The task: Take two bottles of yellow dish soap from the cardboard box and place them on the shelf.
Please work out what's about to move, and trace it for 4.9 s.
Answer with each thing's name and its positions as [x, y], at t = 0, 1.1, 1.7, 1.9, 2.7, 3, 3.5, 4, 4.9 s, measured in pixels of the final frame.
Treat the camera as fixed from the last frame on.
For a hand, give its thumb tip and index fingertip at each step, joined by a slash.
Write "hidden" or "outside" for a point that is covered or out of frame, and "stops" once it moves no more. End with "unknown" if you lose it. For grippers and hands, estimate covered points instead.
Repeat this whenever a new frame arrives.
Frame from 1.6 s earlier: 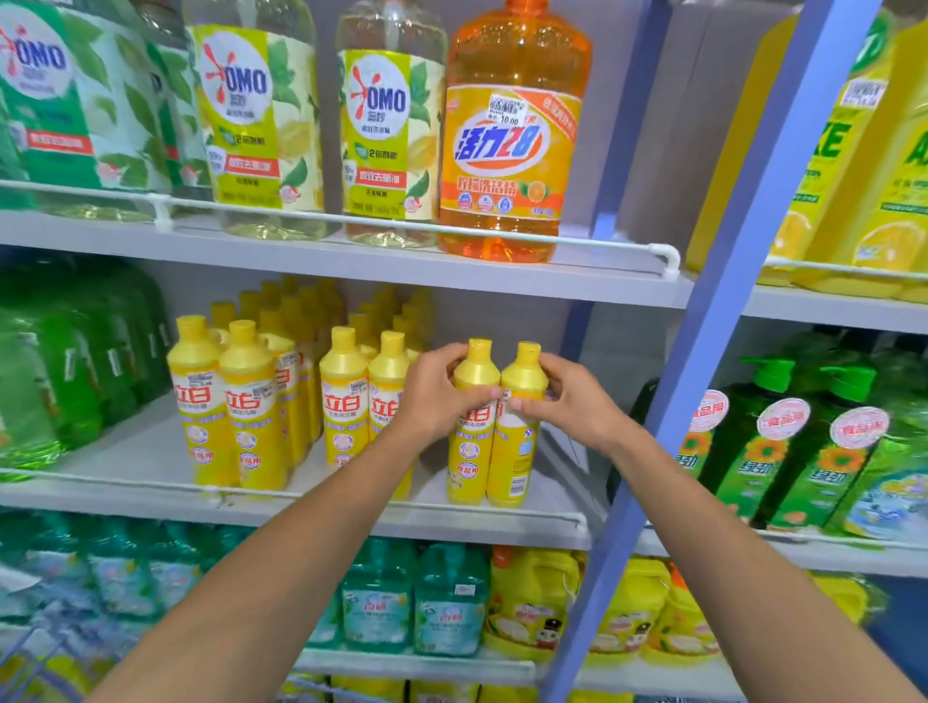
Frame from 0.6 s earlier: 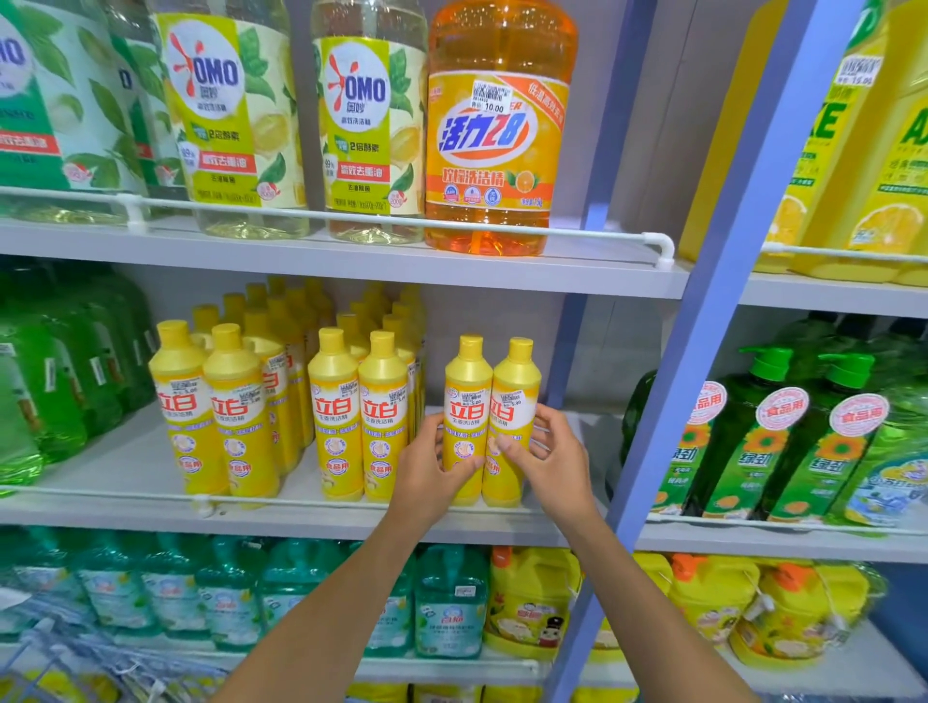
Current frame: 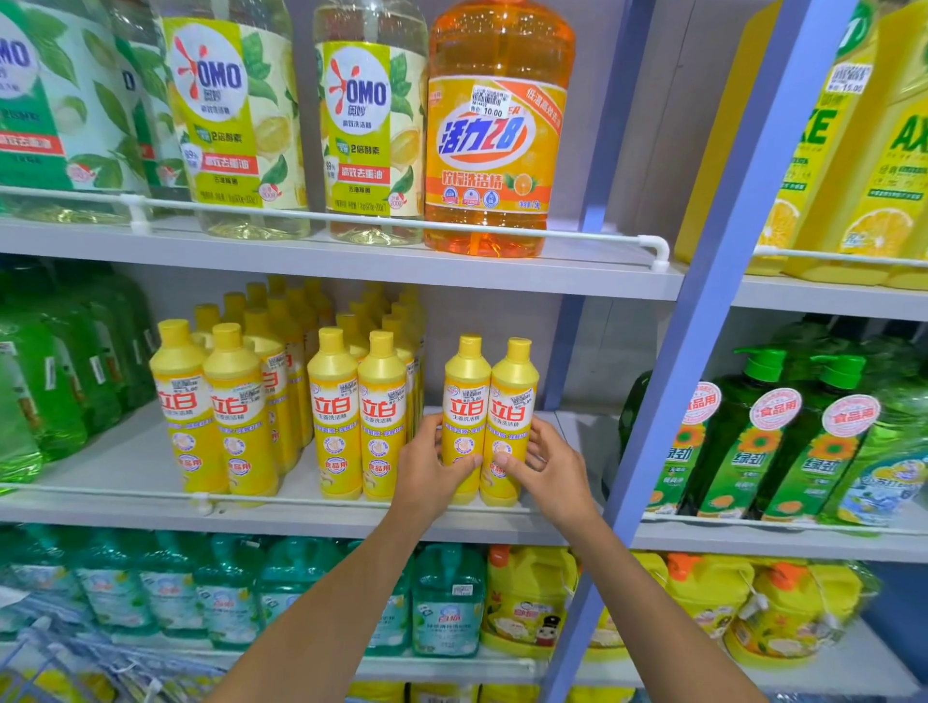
yellow dish soap bottle: [464, 420] [468, 363] [464, 355] stops
yellow dish soap bottle: [509, 423] [502, 365] [498, 356] stops
left hand: [482, 459]/[454, 421] [481, 417]/[464, 403] [480, 409]/[455, 396] [479, 408]/[455, 395] [475, 414]/[449, 401] [483, 458]/[463, 438] [445, 548]/[421, 491] outside outside
right hand: [495, 459]/[516, 421] [474, 421]/[497, 408] [477, 411]/[495, 395] [476, 410]/[496, 395] [481, 412]/[502, 401] [489, 443]/[503, 424] [464, 518]/[494, 474] outside/[269, 670] outside

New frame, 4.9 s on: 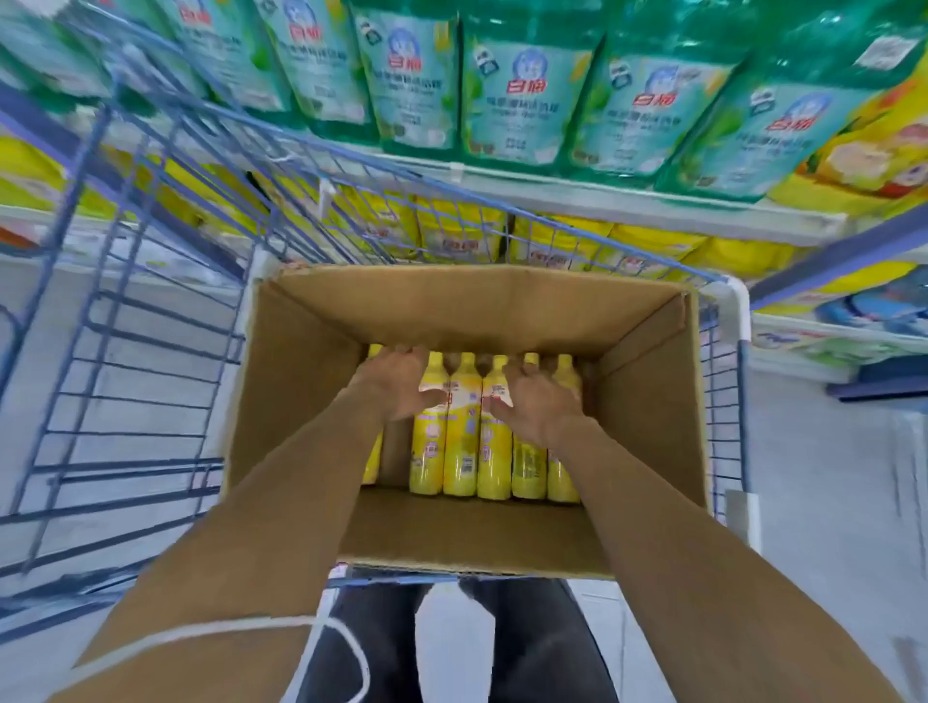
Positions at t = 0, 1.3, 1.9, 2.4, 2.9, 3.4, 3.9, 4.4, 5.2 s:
yellow dish soap bottle: [429, 425] [432, 421] [439, 206] hidden hidden hidden hidden hidden hidden
yellow dish soap bottle: [496, 429] [483, 427] [559, 253] hidden hidden hidden hidden hidden hidden
left hand: [453, 393]/[420, 368] [453, 405]/[435, 378] [490, 163]/[473, 38] unknown
right hand: [490, 396]/[510, 371] [460, 411]/[473, 391] [525, 187]/[582, 145] unknown

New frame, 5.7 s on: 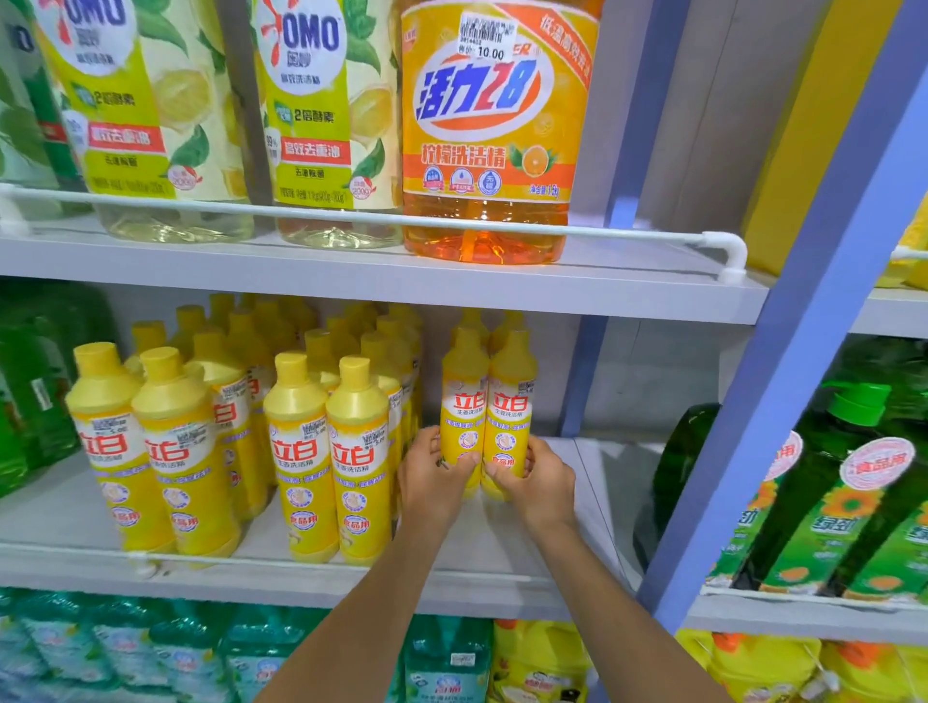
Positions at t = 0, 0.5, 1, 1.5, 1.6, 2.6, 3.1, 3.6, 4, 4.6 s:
yellow dish soap bottle: [464, 410] [465, 397] [466, 398] [465, 397] [466, 397] [469, 363] stops
left hand: [479, 453]/[453, 431] [477, 440]/[453, 418] [477, 438]/[450, 418] [479, 443]/[457, 424] [482, 458]/[458, 435] outside outside outside outside outside
right hand: [484, 461]/[508, 443] [489, 452]/[508, 433] [487, 449]/[512, 429] [488, 447]/[508, 432] [493, 449]/[513, 434] outside/[245, 672] outside outside outside outside

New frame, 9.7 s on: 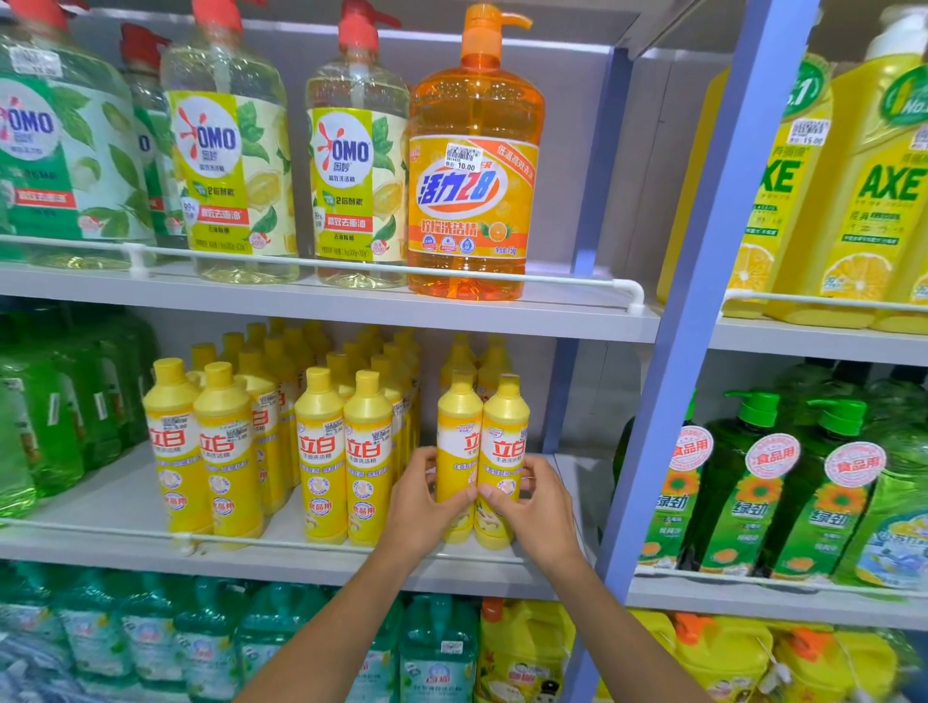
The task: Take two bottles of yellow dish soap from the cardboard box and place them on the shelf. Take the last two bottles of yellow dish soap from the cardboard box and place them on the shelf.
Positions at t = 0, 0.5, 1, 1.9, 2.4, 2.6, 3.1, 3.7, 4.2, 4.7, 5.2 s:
yellow dish soap bottle: [458, 458] [456, 454] [452, 440] [453, 428] [452, 428] [453, 428] [452, 428] [446, 430] [446, 430] hidden hidden
yellow dish soap bottle: [502, 461] [499, 455] [493, 443] [491, 433] [492, 431] [491, 431] [491, 431] [485, 434] [485, 434] hidden hidden
left hand: [474, 491]/[447, 455] [470, 493]/[447, 457] [467, 483]/[439, 454] [468, 465]/[441, 441] [465, 468]/[442, 446] [466, 470]/[441, 446] [467, 487]/[446, 461] [415, 611]/[398, 537] outside outside outside
right hand: [481, 486]/[507, 461] [477, 497]/[505, 463] [471, 491]/[495, 466] [470, 476]/[493, 457] [469, 477]/[492, 457] [469, 478]/[492, 458] [476, 477]/[498, 465] [429, 577]/[468, 518] outside/[179, 675] outside outside

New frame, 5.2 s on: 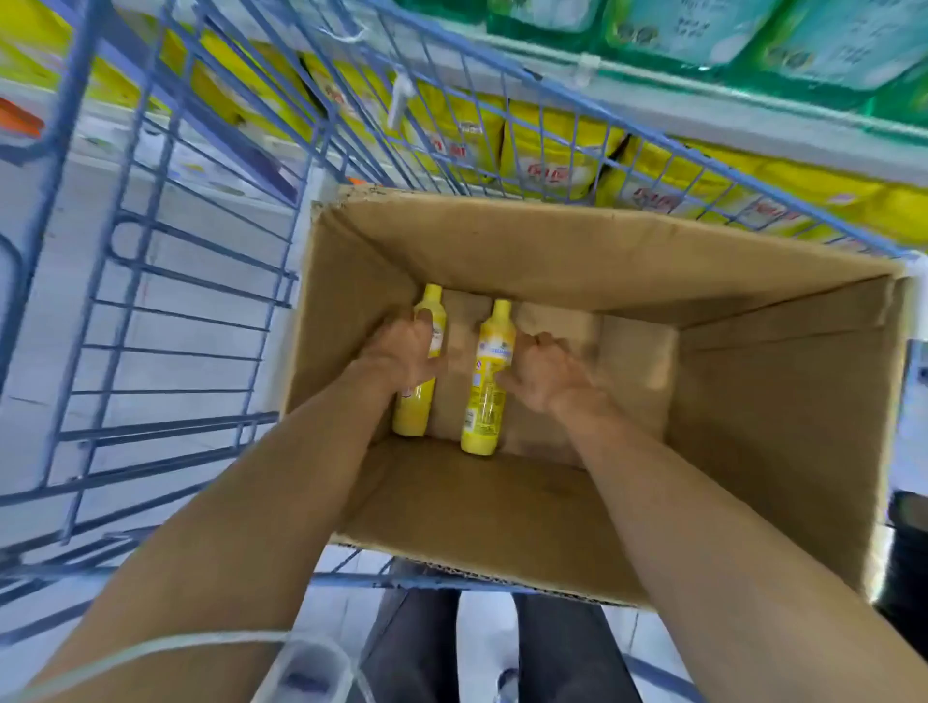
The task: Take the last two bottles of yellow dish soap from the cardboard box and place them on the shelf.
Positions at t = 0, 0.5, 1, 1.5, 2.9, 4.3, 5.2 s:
yellow dish soap bottle: [420, 364] [426, 370] [458, 368] [554, 284] hidden hidden hidden
yellow dish soap bottle: [489, 378] [487, 379] [497, 372] [660, 288] hidden hidden hidden
left hand: [454, 360]/[421, 328] [462, 335]/[445, 311] [487, 346]/[476, 317] [591, 254]/[588, 161] unknown
right hand: [496, 375]/[523, 351] [479, 347]/[506, 322] [486, 352]/[515, 326] [642, 261]/[709, 169] unknown

